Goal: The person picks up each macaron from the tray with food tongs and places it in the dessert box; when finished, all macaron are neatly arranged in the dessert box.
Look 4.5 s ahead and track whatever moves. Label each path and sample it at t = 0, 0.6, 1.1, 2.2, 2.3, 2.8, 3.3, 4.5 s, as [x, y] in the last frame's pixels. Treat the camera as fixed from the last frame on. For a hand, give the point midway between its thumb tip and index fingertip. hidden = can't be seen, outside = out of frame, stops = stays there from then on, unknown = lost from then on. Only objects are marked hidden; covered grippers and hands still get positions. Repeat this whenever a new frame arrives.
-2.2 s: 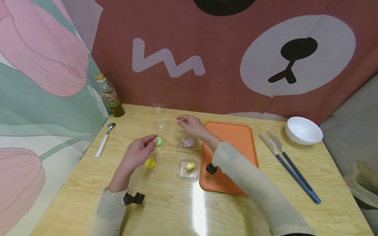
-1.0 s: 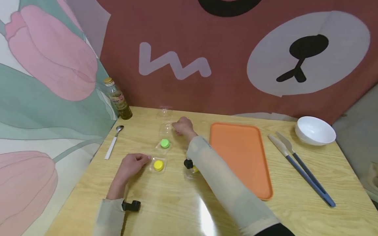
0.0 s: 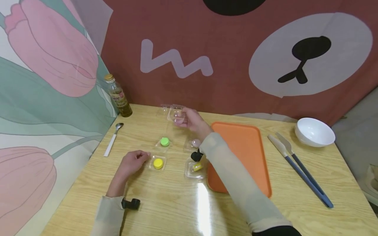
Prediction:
clear plastic dessert box lid: [176, 114] [178, 113] [174, 120] [161, 141] [159, 151] [156, 162] [156, 163] [156, 165]
right hand: [181, 110] [182, 103] [180, 107] [158, 141] [158, 148] [157, 162] [157, 164] [156, 167]

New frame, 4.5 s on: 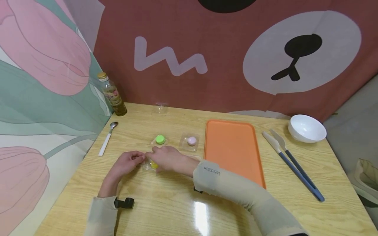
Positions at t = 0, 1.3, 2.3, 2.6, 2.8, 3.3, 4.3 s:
clear plastic dessert box lid: [161, 108] [161, 108] [162, 109] [162, 110] [161, 109] [185, 111] [177, 118]
left hand: [146, 157] [143, 155] [152, 145] [153, 146] stops
right hand: [152, 165] [166, 118] [167, 115] [163, 113] [160, 113] [189, 107] [184, 115]

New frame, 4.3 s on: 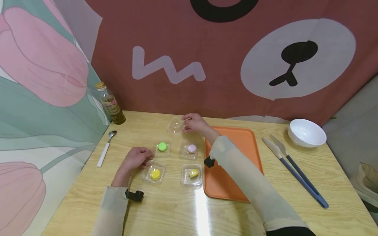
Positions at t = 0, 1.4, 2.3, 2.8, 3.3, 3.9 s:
clear plastic dessert box lid: [177, 125] [163, 147] [163, 149] stops
right hand: [183, 122] [162, 144] [162, 149] stops

